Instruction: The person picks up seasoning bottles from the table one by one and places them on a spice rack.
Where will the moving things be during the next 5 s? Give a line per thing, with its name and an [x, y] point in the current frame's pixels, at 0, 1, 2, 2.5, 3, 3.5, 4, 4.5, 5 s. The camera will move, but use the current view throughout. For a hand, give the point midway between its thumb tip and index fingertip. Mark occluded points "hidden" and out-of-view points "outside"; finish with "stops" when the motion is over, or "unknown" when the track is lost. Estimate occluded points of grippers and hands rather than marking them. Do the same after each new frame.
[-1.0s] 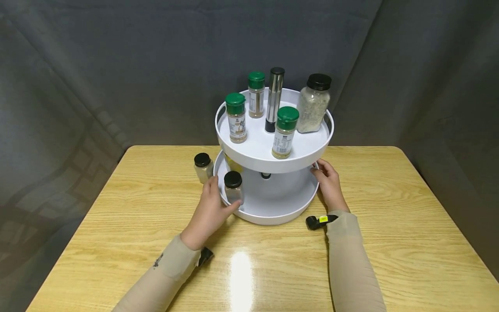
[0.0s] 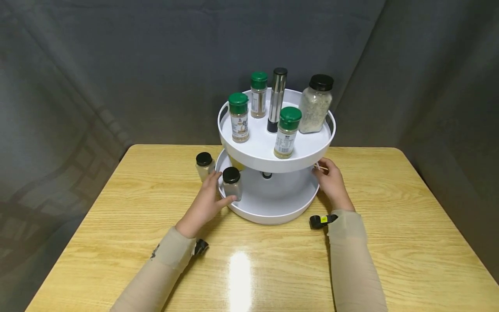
left hand: [229, 185] [228, 186] [224, 184] [224, 182] [225, 181] [216, 175] [200, 170] [203, 166] [205, 164]
right hand: [319, 163] [325, 174] [321, 162] stops

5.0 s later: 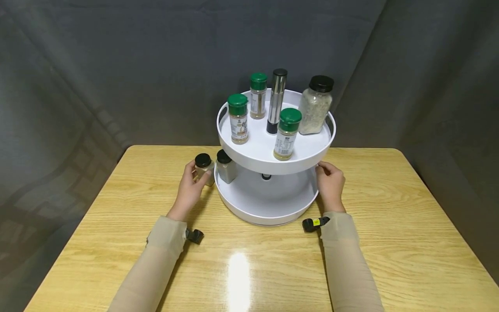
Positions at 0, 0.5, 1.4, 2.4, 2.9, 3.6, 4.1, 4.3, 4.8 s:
small black-lidded spice jar: [204, 169] [204, 168] [202, 167] [210, 166] [227, 175] [242, 184] [248, 189] stops
left hand: [204, 165] [205, 165] [202, 163] [211, 163] [228, 171] [245, 182] [250, 187] stops

